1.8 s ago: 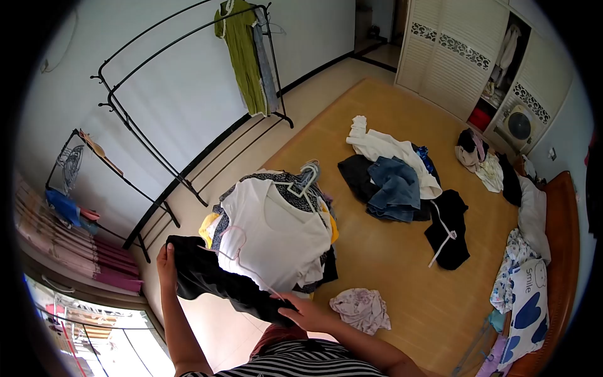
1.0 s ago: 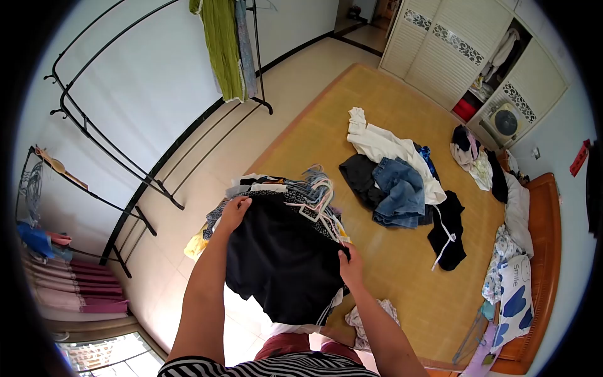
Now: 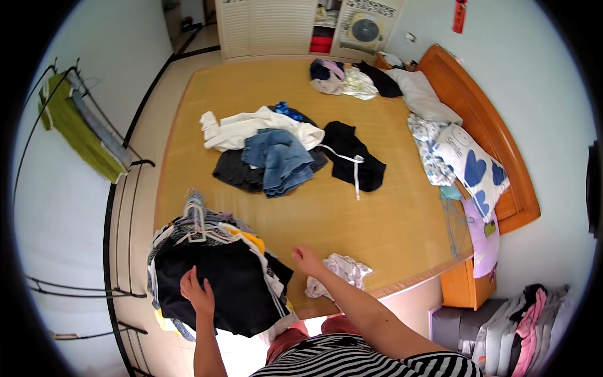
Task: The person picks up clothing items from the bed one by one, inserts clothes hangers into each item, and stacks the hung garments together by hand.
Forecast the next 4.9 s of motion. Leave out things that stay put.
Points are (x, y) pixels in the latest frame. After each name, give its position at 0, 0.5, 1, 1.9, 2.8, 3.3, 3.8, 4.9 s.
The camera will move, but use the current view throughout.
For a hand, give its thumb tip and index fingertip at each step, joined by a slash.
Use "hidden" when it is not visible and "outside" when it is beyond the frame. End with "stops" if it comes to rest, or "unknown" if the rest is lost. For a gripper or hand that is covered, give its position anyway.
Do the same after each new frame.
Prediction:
black shorts with white drawstring: (353, 157) (353, 157) (353, 157) (353, 157) (360, 196) (387, 220) (411, 227) (399, 267)
blue plastic hanger: (454, 224) (454, 224) (454, 224) (454, 224) (430, 224) (414, 219) (426, 217) (444, 200)
blue plastic hanger: (456, 221) (456, 221) (456, 221) (456, 221) (434, 223) (426, 216) (429, 221) (429, 221)
left hand: (205, 281)/(193, 267) (323, 289)/(323, 273) (396, 284)/(398, 271) (379, 195)/(377, 184) (373, 242)/(371, 241) (394, 248)/(392, 247) (426, 253)/(425, 250) (378, 253)/(371, 248)
right hand: (293, 253)/(294, 249) (376, 269)/(374, 267) (440, 251)/(440, 248) (452, 249)/(463, 244) (427, 253)/(437, 249) (426, 242)/(427, 241) (424, 234)/(425, 232) (451, 268)/(458, 262)

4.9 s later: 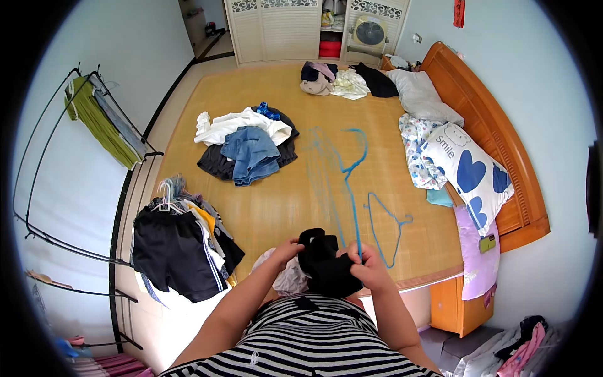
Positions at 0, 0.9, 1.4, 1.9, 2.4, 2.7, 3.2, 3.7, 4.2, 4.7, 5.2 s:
black shorts with white drawstring: (326, 264) (321, 256) (327, 256) (326, 256) (323, 246) (313, 246) (313, 247) (311, 249) (317, 250) (332, 248) (336, 233)
blue plastic hanger: (347, 184) (346, 253) (350, 255) (352, 250) (333, 244) (325, 235) (326, 225) (341, 223) (310, 216) (322, 232) (338, 232)
left hand: (304, 244)/(305, 239) (284, 238)/(290, 229) (294, 230)/(302, 216) (299, 227)/(312, 216) (298, 215)/(311, 201) (297, 216)/(302, 210) (305, 220)/(294, 217) (316, 219)/(307, 219) (293, 221)/(285, 229) (306, 233)/(294, 243) (313, 238)/(293, 251)
right hand: (352, 270)/(358, 264) (387, 289)/(378, 282) (399, 280)/(390, 276) (403, 271)/(396, 269) (378, 281)/(369, 276) (380, 274)/(372, 268) (413, 227)/(398, 219) (308, 248)/(306, 235) (359, 247)/(359, 242) (386, 240)/(389, 235) (390, 223)/(393, 214)

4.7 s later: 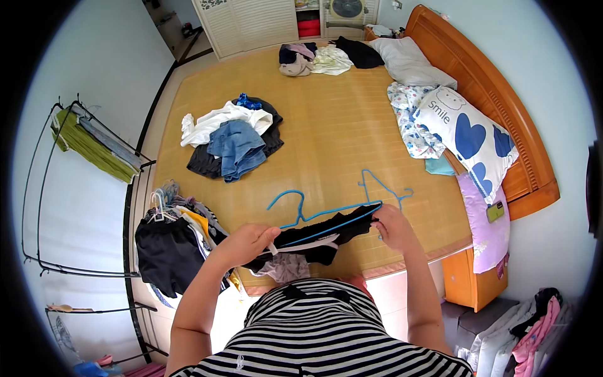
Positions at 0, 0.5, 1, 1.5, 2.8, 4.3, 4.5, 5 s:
black shorts with white drawstring: (316, 238) (314, 225) (293, 227) (305, 211) (300, 204) (303, 207) (309, 210) (304, 195)
blue plastic hanger: (303, 223) (316, 223) (287, 194) (331, 157) (322, 152) (290, 154) (297, 155) (297, 157)
left hand: (278, 230)/(270, 240) (281, 236)/(267, 250) (255, 196)/(257, 200) (219, 185)/(221, 181) (236, 184)/(228, 189) (201, 172)/(207, 175) (204, 173)/(209, 182) (212, 202)/(222, 198)
right hand: (375, 224)/(377, 218) (374, 207)/(375, 197) (356, 209)/(361, 203) (395, 188)/(400, 183) (376, 196)/(377, 174) (397, 168)/(396, 158) (401, 175)/(400, 165) (382, 160)/(384, 151)

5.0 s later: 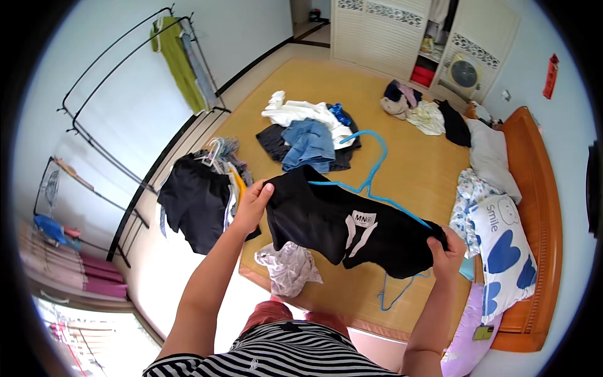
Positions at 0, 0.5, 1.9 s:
black shorts with white drawstring: (351, 228) (269, 250) (182, 193)
blue plastic hanger: (364, 194) (276, 214) (200, 161)
left hand: (270, 185)/(280, 186) (195, 218)/(204, 222) (166, 161)/(168, 165)
right hand: (427, 238)/(433, 231) (358, 265)/(367, 253) (216, 185)/(222, 182)

